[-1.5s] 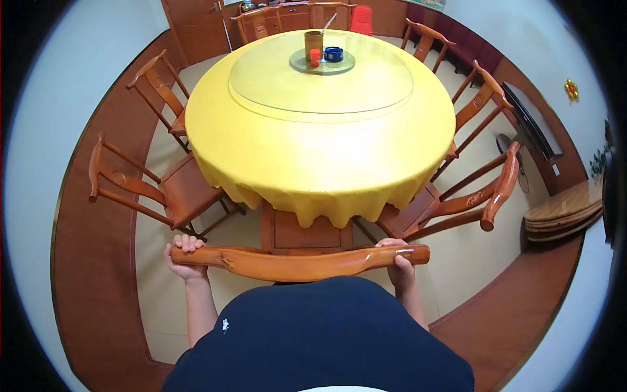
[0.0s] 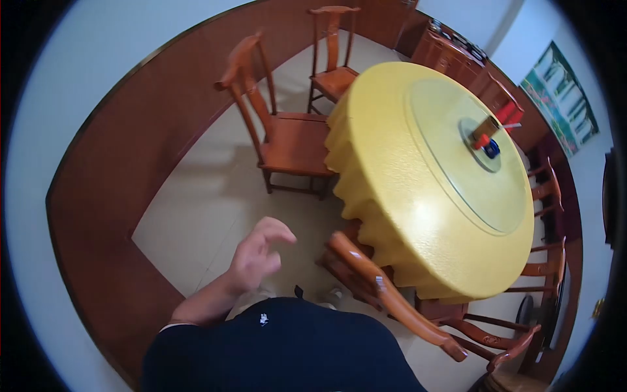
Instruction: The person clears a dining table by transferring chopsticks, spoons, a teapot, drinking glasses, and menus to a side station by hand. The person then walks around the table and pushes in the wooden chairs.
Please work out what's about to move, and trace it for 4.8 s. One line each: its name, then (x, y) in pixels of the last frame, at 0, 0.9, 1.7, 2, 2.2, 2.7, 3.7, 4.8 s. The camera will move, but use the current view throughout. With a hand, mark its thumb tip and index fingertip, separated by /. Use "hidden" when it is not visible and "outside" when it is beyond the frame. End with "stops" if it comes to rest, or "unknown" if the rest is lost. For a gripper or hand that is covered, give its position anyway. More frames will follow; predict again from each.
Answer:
wooden chair: (279, 132) (279, 132) (279, 132) (287, 122) (296, 116) (308, 113) (308, 100) (315, 87)
wooden chair: (333, 67) (333, 67) (333, 67) (333, 67) (333, 67) (333, 67) (333, 67) (335, 46)
left hand: (276, 255)/(284, 243) (91, 76)/(88, 76) (243, 22)/(248, 25) (271, 22)/(272, 25) (286, 16)/(286, 19) (306, 20)/(306, 23) (301, 26)/(303, 30) (307, 5)/(307, 7)
right hand: (358, 311)/(365, 303) (227, 160)/(233, 157) (227, 85)/(244, 89) (233, 64)/(250, 75) (258, 59)/(268, 67) (287, 62)/(296, 69) (280, 62)/(291, 72) (313, 14)/(321, 14)

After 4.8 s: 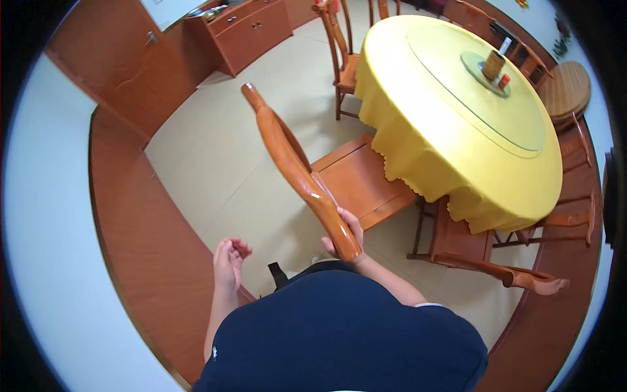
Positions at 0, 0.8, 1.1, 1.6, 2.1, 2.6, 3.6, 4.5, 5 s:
wooden chair: (338, 184) (362, 142) (369, 138) (384, 137) (376, 135) (370, 142) stops
wooden chair: (344, 61) (344, 61) (344, 61) (344, 61) (344, 61) (344, 61) (344, 61) (347, 40) (352, 42)
left hand: (227, 240)/(236, 239) (289, 40)/(294, 39) (305, 39)/(306, 38) (335, 38)/(337, 38) (330, 43)/(333, 43) (301, 62)/(307, 64) (270, 9)/(275, 10) outside outside
right hand: (322, 236)/(341, 208) (441, 150)/(432, 144) (446, 153)/(439, 150) (454, 157)/(449, 154) (442, 155)/(440, 153) (399, 183)/(409, 191) (327, 104)/(326, 105) outside/(328, 2) outside/(344, 3)

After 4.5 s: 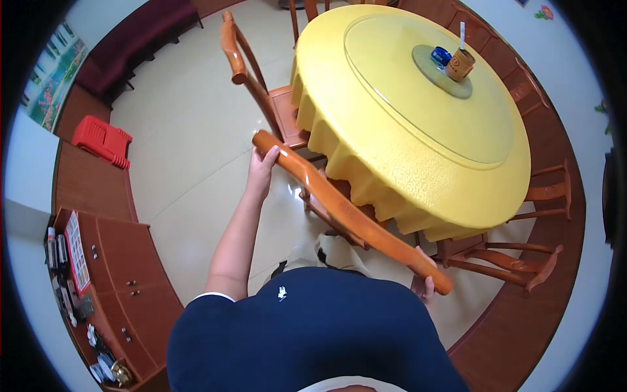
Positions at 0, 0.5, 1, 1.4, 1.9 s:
wooden chair: (338, 206) (359, 203) (368, 203) (363, 201) (371, 196)
left hand: (276, 148)/(269, 137) (317, 107)/(321, 108) (337, 105)/(339, 106) (328, 110)/(329, 111) (327, 112)/(329, 114)
right hand: (430, 279)/(427, 254) (464, 244)/(458, 228) (470, 232)/(466, 216) (467, 233)/(462, 218) (465, 238)/(459, 223)

